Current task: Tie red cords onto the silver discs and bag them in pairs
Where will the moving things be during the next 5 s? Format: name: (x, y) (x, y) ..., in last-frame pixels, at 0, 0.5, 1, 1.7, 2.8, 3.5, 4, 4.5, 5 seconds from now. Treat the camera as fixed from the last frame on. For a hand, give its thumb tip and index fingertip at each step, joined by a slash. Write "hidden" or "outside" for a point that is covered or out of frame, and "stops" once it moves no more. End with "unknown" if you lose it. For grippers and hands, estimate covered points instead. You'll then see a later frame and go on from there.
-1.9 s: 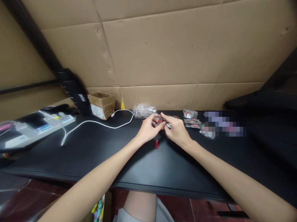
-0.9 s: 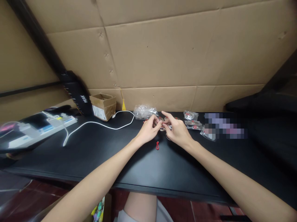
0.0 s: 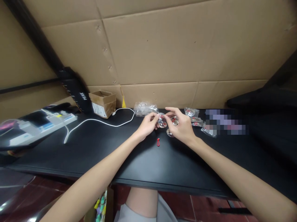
silver disc: (161, 120) (161, 116) (161, 119) (163, 121) (156, 131) stops
red cord: (158, 117) (157, 114) (159, 119) (161, 116) (155, 128) (155, 128) (155, 128) (155, 128) hidden
red cord: hidden hidden (146, 118) hidden (145, 118) (150, 123) (153, 126) (152, 126) (159, 119)
left hand: (161, 114)/(160, 119) (161, 116)/(160, 119) (163, 118)/(163, 126) (163, 119)/(162, 121) (145, 119)/(146, 118) (149, 121)/(150, 123) (151, 124)/(151, 124) (150, 124)/(150, 126) (159, 119)/(164, 120)
right hand: (167, 117)/(165, 109) (166, 119)/(163, 113) (165, 117)/(161, 118) (172, 115)/(167, 117) (173, 131)/(170, 126) (170, 136)/(166, 128) (168, 134)/(167, 127) (165, 126)/(166, 117) (172, 113)/(171, 120)

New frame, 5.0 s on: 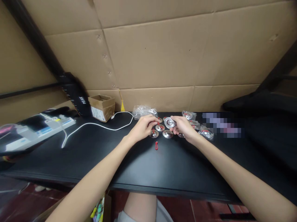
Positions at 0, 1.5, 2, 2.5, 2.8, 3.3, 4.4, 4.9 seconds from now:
silver disc: (169, 123) (160, 123) (160, 120) (160, 122) (160, 122) (159, 122) stops
left hand: (157, 122)/(162, 123) (159, 121)/(160, 122) (160, 121)/(159, 122) (159, 121)/(159, 121) (160, 121)/(160, 122) (159, 122)/(160, 121) (164, 127)/(164, 116) (162, 127)/(163, 118)
right hand: (170, 116)/(169, 124) (160, 124)/(157, 119) (160, 123)/(160, 116) (160, 125)/(158, 118) (160, 126)/(158, 119) (160, 127)/(158, 118) (160, 120)/(160, 122) (163, 118)/(164, 120)

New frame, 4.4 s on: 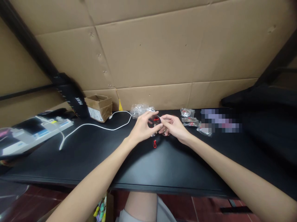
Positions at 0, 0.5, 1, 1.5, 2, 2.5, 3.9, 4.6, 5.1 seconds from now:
silver disc: (156, 121) (155, 121) (155, 122) (146, 122) (145, 124) hidden (146, 124) stops
silver disc: (165, 132) (165, 132) (165, 132) (165, 132) (165, 132) (165, 132) (166, 137) (166, 138) (163, 127)
red cord: (157, 120) (159, 118) (160, 119) (148, 119) (144, 121) hidden (146, 121) stops
red cord: (155, 144) (155, 144) (155, 144) (155, 144) (155, 144) (155, 136) (170, 114) stops
left hand: (162, 125)/(161, 114) (160, 125)/(160, 116) (158, 126)/(161, 118) (150, 123)/(150, 119) (147, 124)/(148, 118) (151, 120)/(154, 117) (168, 143)/(172, 134) (167, 140)/(173, 136) (161, 130)/(168, 128)
right hand: (158, 118)/(158, 121) (161, 116)/(162, 118) (159, 117)/(159, 120) (162, 115)/(163, 118) (161, 129)/(157, 128) (158, 133)/(159, 133) (170, 113)/(171, 113) (170, 113)/(171, 113) (168, 114)/(167, 114)

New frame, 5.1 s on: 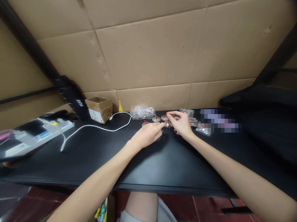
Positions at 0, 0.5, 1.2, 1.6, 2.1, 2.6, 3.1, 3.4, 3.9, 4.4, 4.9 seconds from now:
silver disc: (162, 128) (162, 128) (157, 123) (155, 119) (158, 119) (159, 120) (159, 118) stops
red cord: (171, 115) (170, 117) (169, 115) (165, 118) (164, 117) (163, 119) (163, 118) (163, 118) (164, 117) (165, 116) (162, 117)
left hand: (161, 131)/(167, 129) (162, 130)/(167, 128) (155, 124)/(160, 121) (155, 122)/(155, 117) (162, 123)/(161, 117) (163, 125)/(162, 117) (163, 124)/(161, 116) (162, 123)/(161, 116) (163, 123)/(161, 115) (163, 124)/(161, 115) (162, 123)/(159, 114)
right hand: (167, 114)/(167, 115) (165, 116)/(166, 117) (165, 116)/(165, 116) (162, 118)/(160, 119) (163, 119)/(160, 115) (164, 119)/(160, 119) (164, 118)/(160, 119) (163, 118)/(159, 119) (163, 117)/(161, 118) (164, 118)/(162, 119) (162, 118)/(159, 118)

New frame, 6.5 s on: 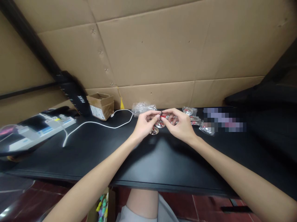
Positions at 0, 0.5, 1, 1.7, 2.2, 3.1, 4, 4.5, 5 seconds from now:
silver disc: (155, 131) (155, 131) (155, 131) (155, 131) (155, 131) (155, 131) (153, 130) (151, 121) (156, 119)
silver disc: (161, 117) (166, 120) (165, 122) (169, 122) (163, 123) (163, 121) (164, 121) (168, 119) hidden
red cord: hidden hidden hidden hidden hidden hidden (152, 128) (154, 117) (155, 120)
red cord: (164, 115) (162, 117) (161, 122) (160, 119) (159, 118) (161, 116) (161, 114) (166, 113) (155, 109)
left hand: (162, 116)/(162, 113) (163, 118)/(165, 115) (162, 120)/(162, 116) (161, 119)/(160, 113) (157, 119)/(161, 112) (161, 118)/(162, 115) (154, 126)/(155, 127) (153, 116)/(152, 117) (154, 121)/(156, 120)
right hand: (164, 118)/(163, 113) (172, 112)/(168, 111) (168, 115)/(164, 115) (161, 123)/(162, 123) (160, 120)/(160, 123) (163, 116)/(161, 117) (161, 119)/(159, 115) (165, 116)/(163, 112) (160, 126)/(152, 111)

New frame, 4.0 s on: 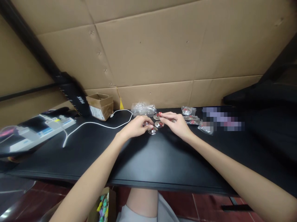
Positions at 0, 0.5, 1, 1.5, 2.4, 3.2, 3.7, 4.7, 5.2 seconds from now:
silver disc: (152, 130) (150, 121) (154, 119) (154, 118) (155, 120) (156, 122) (153, 120) (154, 123) (158, 119)
silver disc: (163, 120) (167, 119) hidden hidden (164, 118) (160, 118) (159, 116) (156, 121) (160, 119)
red cord: (151, 128) (152, 117) (154, 119) (155, 119) (153, 117) (156, 121) (152, 117) hidden hidden
red cord: (160, 114) (164, 113) (153, 109) (156, 111) (163, 114) (163, 115) (163, 113) (156, 117) hidden
left hand: (153, 126)/(154, 127) (151, 116)/(151, 117) (152, 121)/(155, 119) (155, 121)/(156, 119) (153, 116)/(152, 119) (155, 118)/(156, 121) (152, 117)/(152, 119) (157, 119)/(157, 123) (160, 116)/(157, 120)
right hand: (160, 118)/(157, 115) (164, 115)/(161, 111) (158, 125)/(150, 111) (161, 120)/(154, 112) (160, 117)/(160, 113) (165, 116)/(163, 117) (164, 114)/(162, 111) (159, 123)/(154, 119) (160, 114)/(161, 112)

